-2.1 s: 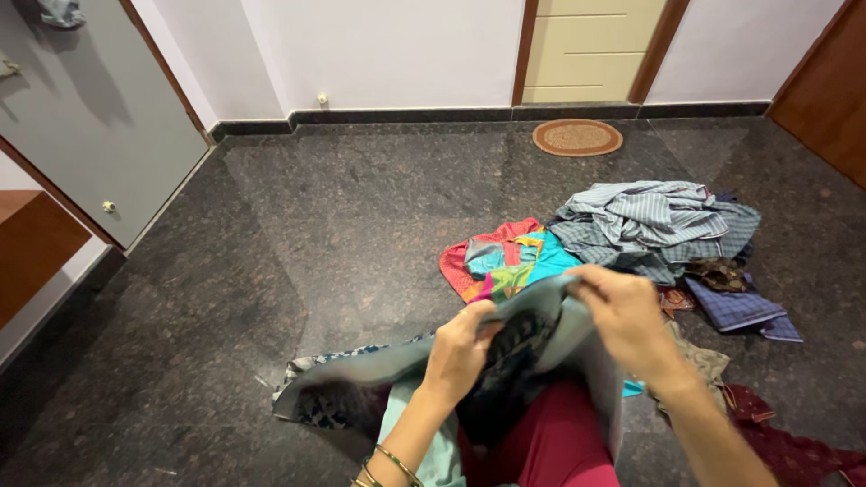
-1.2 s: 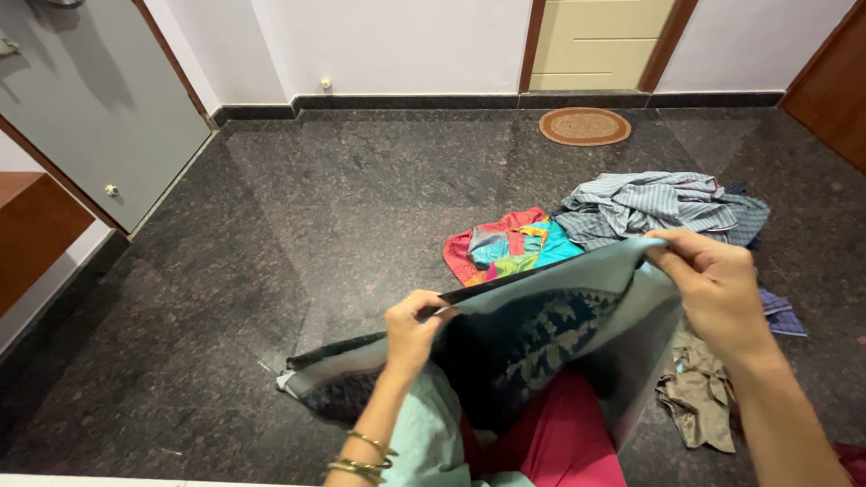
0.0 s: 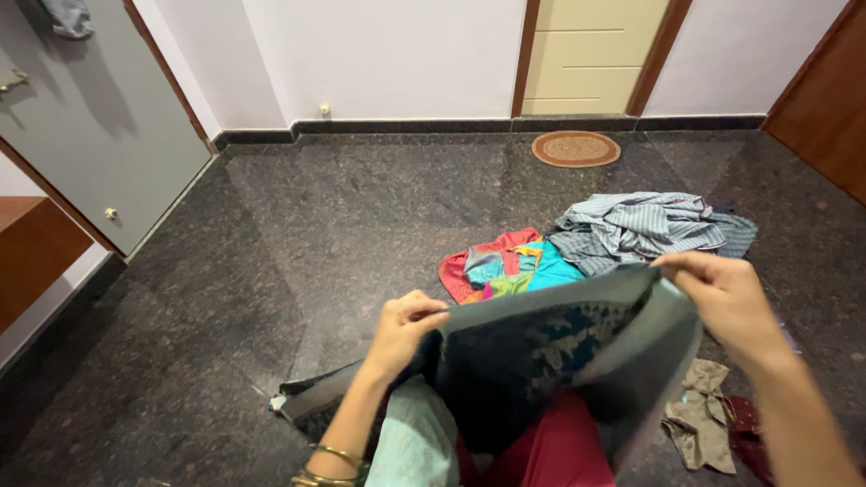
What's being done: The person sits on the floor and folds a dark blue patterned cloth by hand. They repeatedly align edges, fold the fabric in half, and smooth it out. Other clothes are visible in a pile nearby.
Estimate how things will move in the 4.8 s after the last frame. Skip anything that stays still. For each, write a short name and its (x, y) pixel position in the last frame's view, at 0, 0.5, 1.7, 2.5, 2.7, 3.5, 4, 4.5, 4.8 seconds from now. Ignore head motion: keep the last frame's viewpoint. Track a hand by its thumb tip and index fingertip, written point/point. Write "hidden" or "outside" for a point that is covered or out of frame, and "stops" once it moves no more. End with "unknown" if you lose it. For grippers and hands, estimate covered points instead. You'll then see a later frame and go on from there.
dark blue patterned saree with pale border: (528, 352) (504, 383) (521, 351) (525, 354) (526, 354) (501, 379) (501, 353) (506, 350) (518, 348)
left hand: (447, 317)/(447, 310) (536, 318)/(537, 309) (433, 337)/(429, 333) (426, 325)/(419, 325) (423, 323)/(416, 318) (535, 314)/(533, 304) (472, 345)/(464, 333) (434, 337)/(429, 329) (429, 334)/(430, 328)
right hand: (665, 271)/(644, 262) (535, 326)/(530, 328) (654, 263)/(638, 254) (686, 274)/(667, 262) (687, 283)/(666, 269) (533, 325)/(524, 324) (572, 278)/(565, 268) (617, 279)/(606, 268) (656, 276)/(641, 264)

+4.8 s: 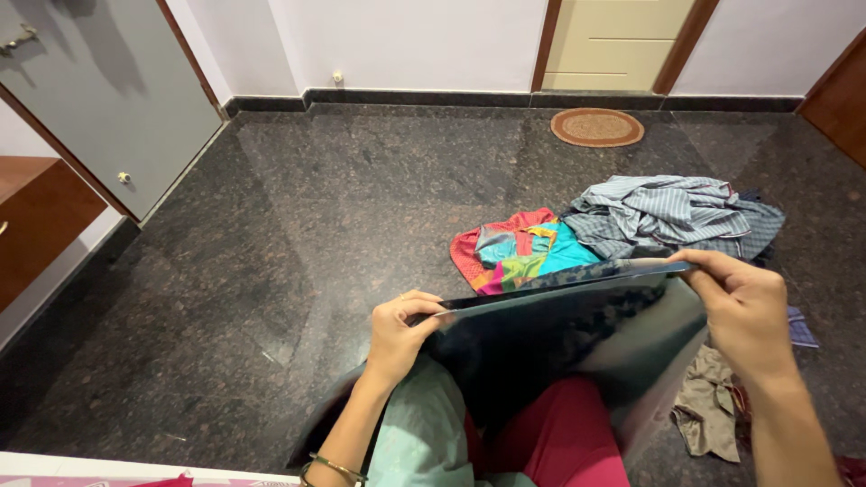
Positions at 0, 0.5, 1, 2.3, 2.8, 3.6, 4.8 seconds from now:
dark blue patterned saree with pale border: (534, 338) (537, 341) (537, 338) (527, 348) (537, 341) (544, 351) (514, 350)
left hand: (443, 320)/(444, 314) (447, 311)/(438, 311) (458, 312)/(459, 304) (427, 331)/(430, 322) (476, 406)/(476, 394) (457, 367)/(447, 362) (495, 333)/(503, 313)
right hand: (686, 270)/(670, 257) (695, 291)/(684, 277) (681, 284)/(680, 270) (655, 289)/(645, 275) (675, 284)/(670, 274) (678, 301)/(673, 292) (574, 313)/(554, 302)

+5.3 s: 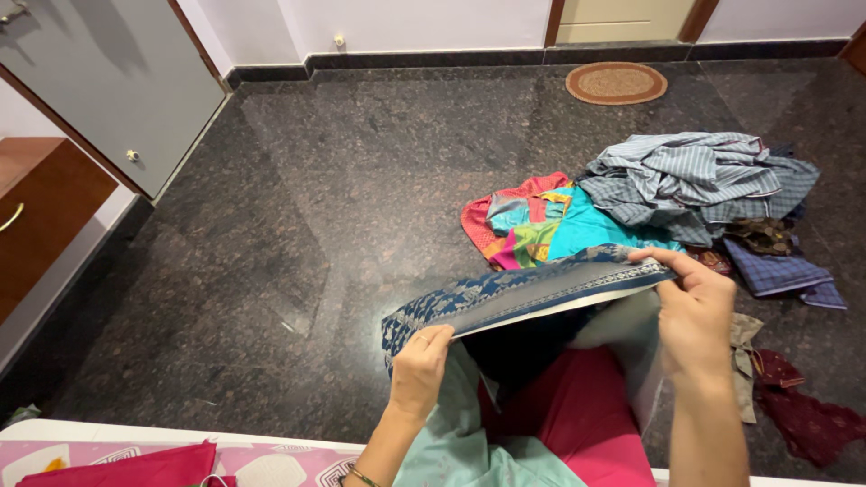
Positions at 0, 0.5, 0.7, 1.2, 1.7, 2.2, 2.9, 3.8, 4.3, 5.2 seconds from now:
dark blue patterned saree with pale border: (528, 311) (531, 321) (531, 324) (536, 325) (537, 326) (512, 332) (520, 320) (532, 312) (537, 321) (530, 309)
left hand: (443, 343)/(449, 328) (423, 304)/(426, 298) (415, 294)/(419, 296) (434, 320)/(432, 307) (424, 304)/(423, 297) (512, 288)/(513, 282) (444, 296)/(441, 267) (390, 257)/(400, 256) (373, 290)/(386, 282) (364, 239)/(357, 226)
right hand: (648, 274)/(633, 254) (665, 276)/(645, 262) (670, 290)/(645, 270) (686, 279)/(665, 264) (685, 284)/(660, 268) (547, 300)/(528, 253) (604, 265)/(595, 258) (682, 250)/(668, 243) (692, 249)/(675, 241) (691, 254)/(675, 247)

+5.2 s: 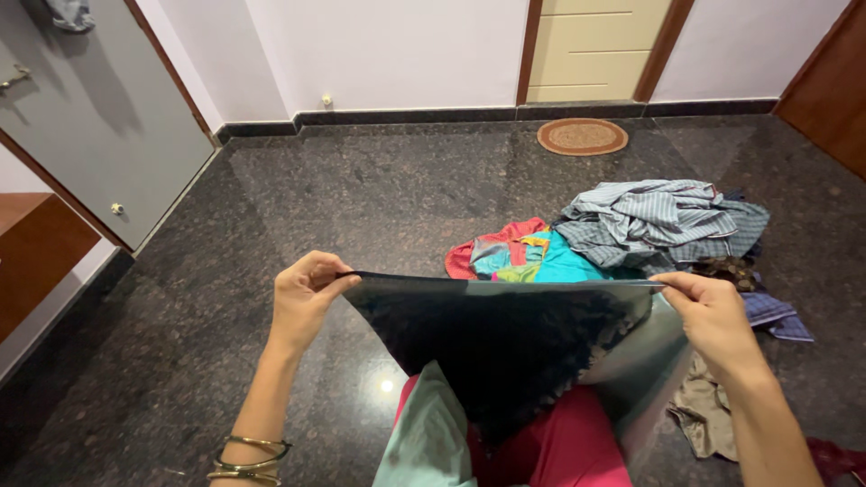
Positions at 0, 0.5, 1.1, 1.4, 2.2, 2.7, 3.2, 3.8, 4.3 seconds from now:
dark blue patterned saree with pale border: (514, 345) (513, 329) (457, 280) (493, 349) (503, 366) (506, 372) (506, 375) (549, 332) (559, 338)
left hand: (353, 279)/(347, 267) (355, 251)/(359, 244) (477, 151)/(488, 147) (522, 272)/(530, 271) (519, 308)/(517, 291) (515, 327)/(521, 317) (522, 332)/(526, 322) (524, 302)/(522, 282) (534, 354)/(517, 339)
right hand: (662, 288)/(648, 282) (649, 258)/(639, 250) (417, 363)/(398, 349) (516, 295)/(520, 281) (530, 322)/(532, 309) (531, 327)/(537, 311) (534, 321)/(537, 310) (576, 258)/(579, 253) (624, 245)/(626, 237)

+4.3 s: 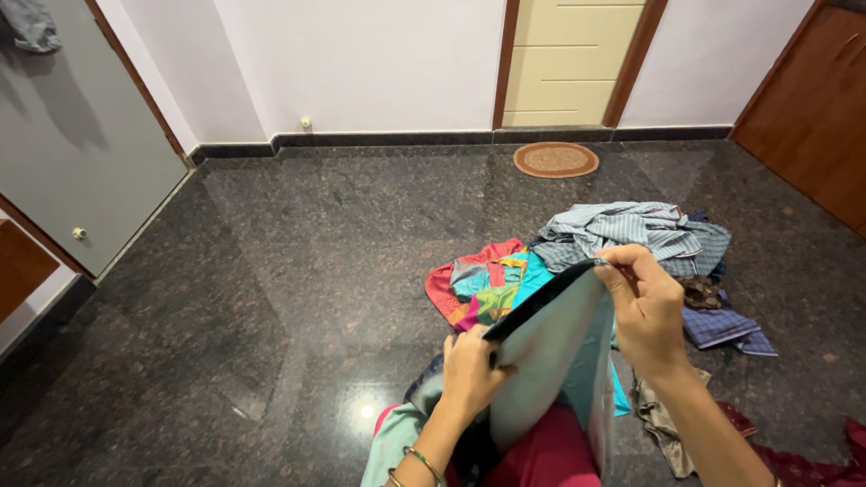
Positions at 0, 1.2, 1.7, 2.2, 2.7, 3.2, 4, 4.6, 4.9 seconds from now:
dark blue patterned saree with pale border: (541, 358) (557, 318) (510, 391) (512, 406) (508, 386) (512, 391) (533, 389) (531, 394) (532, 411)
left hand: (517, 375)/(501, 360) (416, 260)/(415, 255) (409, 413)/(422, 389) (477, 402)/(476, 388) (482, 446)/(485, 439) outside/(532, 486) (514, 411)/(504, 394) (497, 473)/(500, 464) outside
right hand: (600, 267)/(601, 259) outside (655, 338)/(653, 335) (702, 379)/(705, 381) (727, 371)/(732, 379) (765, 388)/(763, 385) (769, 406)/(767, 416) (817, 424)/(811, 422) (843, 441)/(816, 436)

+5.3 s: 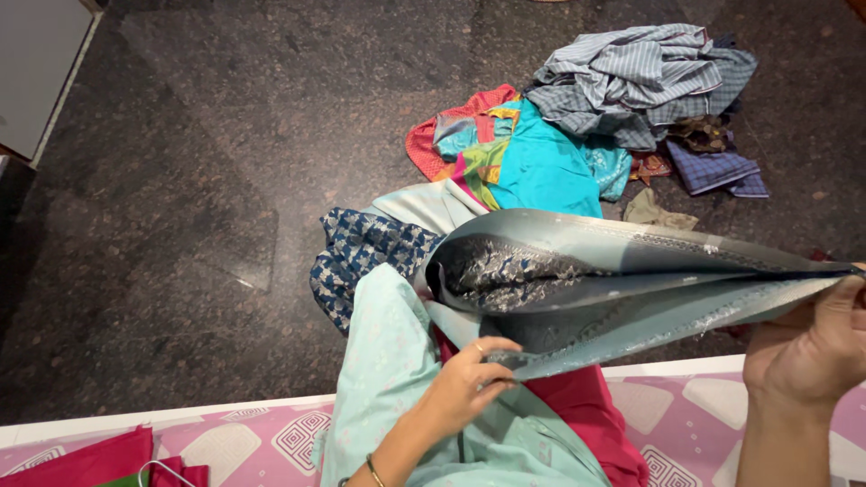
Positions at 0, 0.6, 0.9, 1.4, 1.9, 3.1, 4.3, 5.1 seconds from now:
dark blue patterned saree with pale border: (528, 284) (540, 271) (528, 252) (519, 263) (532, 271) (532, 273) (519, 295) (525, 298)
left hand: (509, 392)/(510, 383) (496, 346)/(498, 338) (556, 366)/(553, 354) (601, 358)/(592, 317) (493, 293)/(486, 280) (469, 279)/(464, 268) (466, 349)/(477, 340) (498, 372)/(509, 360)
right hand: (842, 291)/(817, 288) (827, 281)/(809, 289) (784, 271)/(767, 274) (756, 267)/(745, 264) (776, 261)/(763, 269) (788, 283)/(775, 293) (785, 345)/(765, 348) (818, 330)/(798, 338)

